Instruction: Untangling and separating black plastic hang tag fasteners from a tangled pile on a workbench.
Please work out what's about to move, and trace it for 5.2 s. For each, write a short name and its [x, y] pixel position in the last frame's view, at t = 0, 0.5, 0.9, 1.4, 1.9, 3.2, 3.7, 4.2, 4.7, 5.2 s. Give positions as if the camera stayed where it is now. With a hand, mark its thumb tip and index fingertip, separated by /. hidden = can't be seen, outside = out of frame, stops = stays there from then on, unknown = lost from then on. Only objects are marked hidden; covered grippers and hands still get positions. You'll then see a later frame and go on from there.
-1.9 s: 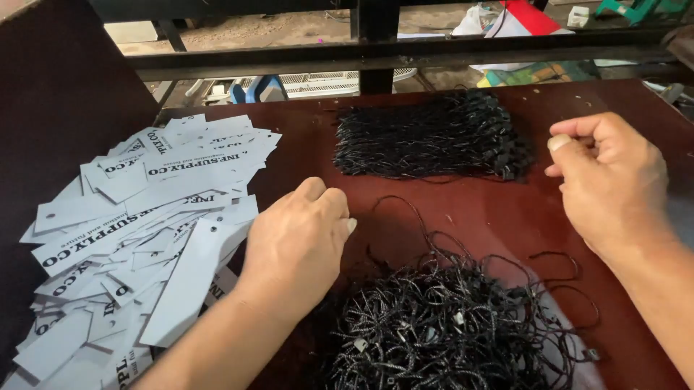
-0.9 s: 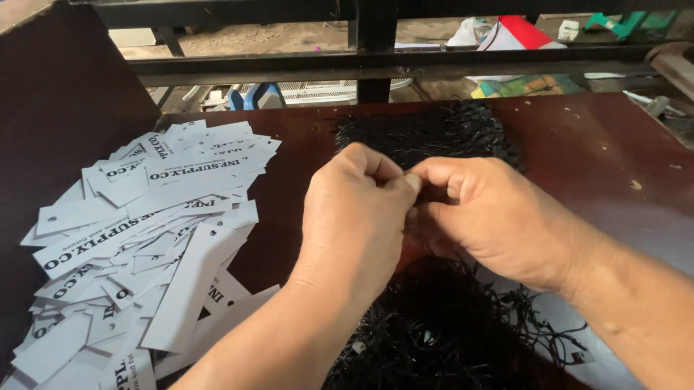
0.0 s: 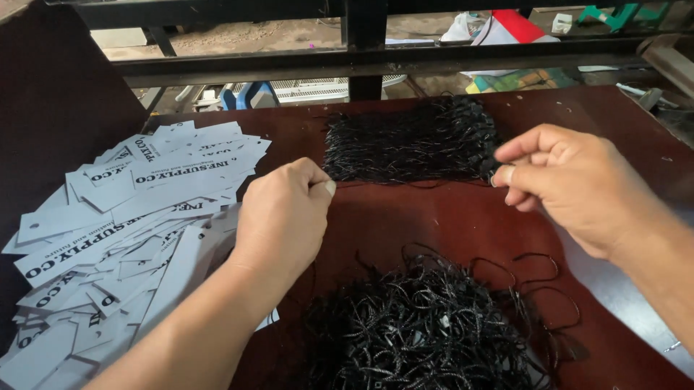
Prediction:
left hand: [320, 187]/[325, 207] [323, 175]/[333, 192] [334, 176]/[337, 182] [386, 253]/[388, 251] [387, 270]/[386, 256] [331, 206]/[343, 221] [358, 228]/[366, 215] [451, 253]/[434, 246] [407, 232]/[415, 230] [416, 241]/[427, 223]
right hand: [503, 177]/[496, 163] [509, 170]/[507, 169] [503, 172]/[502, 168] [534, 157]/[534, 148] [530, 161]/[529, 152] [417, 309]/[406, 263] [458, 235]/[439, 234] [444, 226]/[459, 249] [461, 250]/[461, 260] [433, 254]/[434, 239]

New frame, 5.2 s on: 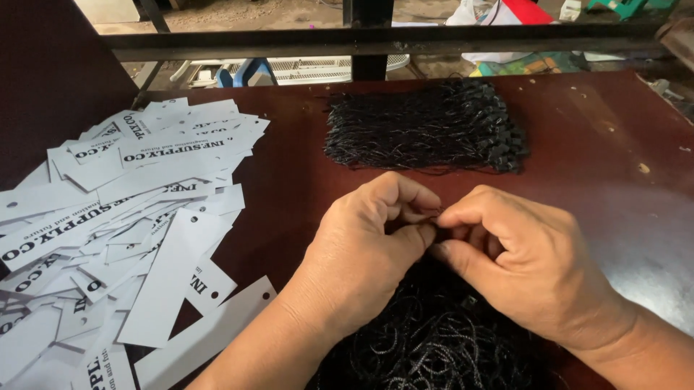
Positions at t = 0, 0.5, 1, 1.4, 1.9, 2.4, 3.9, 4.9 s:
tangled pile of black tag fasteners: [434, 328] [434, 319] [433, 320] [434, 319] [434, 318] [436, 316] [448, 332] [425, 304]
black hang tag fastener: [434, 220] [446, 211] [445, 216] [448, 209] [443, 211] [447, 205] [462, 203] [503, 219]
left hand: [426, 230]/[438, 212] [412, 222]/[434, 213] [402, 228]/[432, 209] [406, 223]/[433, 212] [407, 226]/[434, 214] [408, 212]/[431, 207] [477, 233]/[488, 187] [501, 245]/[484, 255]
right hand: [443, 245]/[445, 228] [472, 208]/[469, 212] [469, 228]/[465, 219] [475, 201]/[472, 211] [464, 223]/[451, 208] [479, 201]/[462, 196] [460, 206]/[464, 214] [522, 207]/[507, 198]

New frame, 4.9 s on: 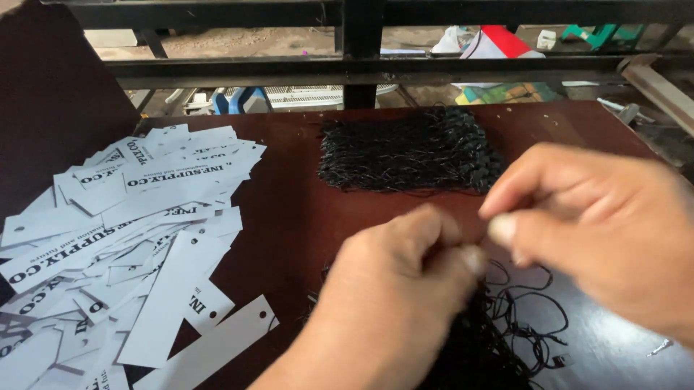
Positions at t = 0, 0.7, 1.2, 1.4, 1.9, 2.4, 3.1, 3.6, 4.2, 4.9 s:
tangled pile of black tag fasteners: [461, 347] [461, 347] [461, 347] [461, 347] [461, 347] [461, 347] [423, 326] stops
black hang tag fastener: [483, 238] [427, 193] [422, 190] [420, 187] [413, 185] hidden hidden hidden hidden hidden
left hand: [480, 261]/[466, 271] [343, 187]/[337, 211] [333, 183]/[336, 196] [329, 179]/[333, 195] [324, 174]/[325, 193] [393, 238]/[368, 260] [403, 253]/[385, 257] [392, 278]/[383, 268] [386, 266]/[386, 255] [375, 283]/[374, 272]
right hand: [500, 228]/[487, 219] [517, 191]/[509, 202] [515, 177]/[509, 187] [507, 175]/[502, 186] [493, 172]/[489, 176] [522, 169]/[512, 159] [524, 175]/[509, 163] [441, 289]/[435, 269] [446, 262]/[441, 266] [471, 273]/[453, 252]

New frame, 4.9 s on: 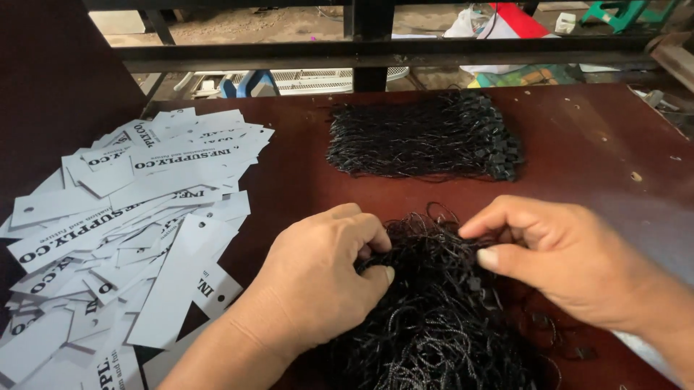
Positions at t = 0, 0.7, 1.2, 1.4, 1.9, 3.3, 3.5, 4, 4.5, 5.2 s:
black hang tag fastener: [468, 241] [467, 234] [480, 207] [483, 231] [458, 187] [425, 169] hidden hidden hidden hidden
black hang tag fastener: hidden hidden hidden hidden hidden hidden hidden [466, 225] [475, 229] [492, 226]
left hand: [382, 270]/[381, 259] [435, 243]/[426, 194] [428, 216]/[428, 248] [473, 225]/[461, 262] [398, 204]/[393, 224] [316, 158]/[323, 156] [348, 187]/[358, 196] [388, 242]/[381, 244] [372, 234]/[372, 251] [365, 234]/[372, 251]
right hand: [482, 261]/[463, 239] [507, 230]/[509, 234] [548, 198]/[528, 195] [471, 254]/[430, 211] [542, 171]/[523, 164] [533, 158]/[519, 155] [486, 212]/[476, 201] [483, 228]/[484, 239] [493, 226]/[494, 229] [504, 222]/[485, 217]

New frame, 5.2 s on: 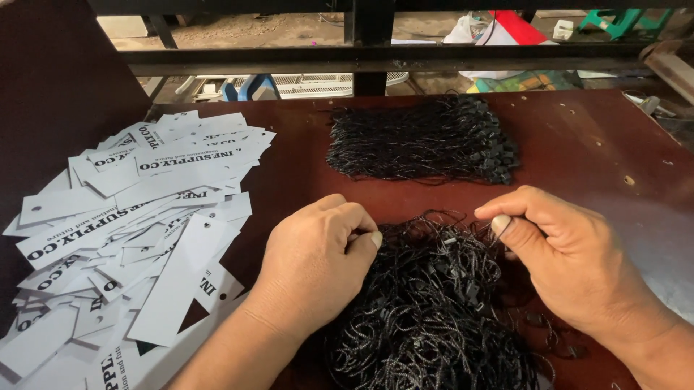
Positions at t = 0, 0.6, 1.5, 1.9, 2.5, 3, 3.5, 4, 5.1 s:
tangled pile of black tag fasteners: [425, 307] [409, 311] stops
black hang tag fastener: [488, 227] [479, 227] [455, 218] [481, 223] [487, 214] [485, 192] [447, 182] [424, 179] [417, 171]
left hand: [364, 235]/[370, 251] [366, 219]/[372, 229] [407, 202]/[415, 232] [444, 215]/[431, 238] [492, 222]/[450, 163] [474, 203]/[465, 225] [370, 186]/[358, 207] [347, 169]/[336, 188] [331, 162]/[330, 177]
right hand: [500, 224]/[481, 219] [496, 223]/[491, 223] [498, 226]/[478, 243] [536, 207]/[505, 203] [486, 216]/[480, 203] [509, 178]/[490, 163] [527, 178]/[524, 179] [506, 168]/[503, 178] [508, 163]/[491, 161]

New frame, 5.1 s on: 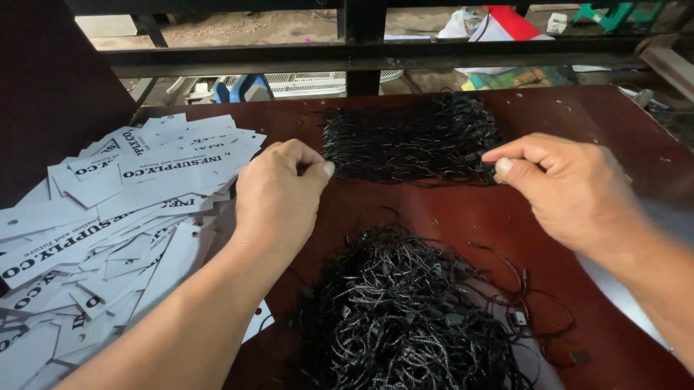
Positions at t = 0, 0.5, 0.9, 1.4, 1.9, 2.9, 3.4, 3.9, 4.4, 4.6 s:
tangled pile of black tag fasteners: [401, 314] [401, 314] [401, 314] [401, 314] [401, 314] [412, 320] [412, 319] [438, 349] stops
black hang tag fastener: [412, 173] [414, 171] [429, 169] [423, 173] hidden hidden hidden hidden hidden hidden
black hang tag fastener: hidden hidden hidden hidden hidden hidden [449, 231] [458, 218] [480, 193] [451, 210]
left hand: [323, 165]/[322, 180] [331, 163]/[327, 178] [340, 159]/[337, 174] [331, 161]/[328, 163] [339, 202]/[329, 218] [375, 251]/[365, 231] [396, 263]/[369, 238] [476, 247]/[453, 246] [390, 240]/[400, 243] [338, 278]/[364, 273]
right hand: [505, 163]/[487, 161] [497, 158]/[495, 155] [523, 155]/[523, 146] [526, 157]/[515, 147] [558, 156]/[554, 147] [461, 261]/[440, 226] [467, 223]/[473, 229] [480, 209]/[476, 198] [570, 137]/[553, 143] [547, 165]/[519, 165]

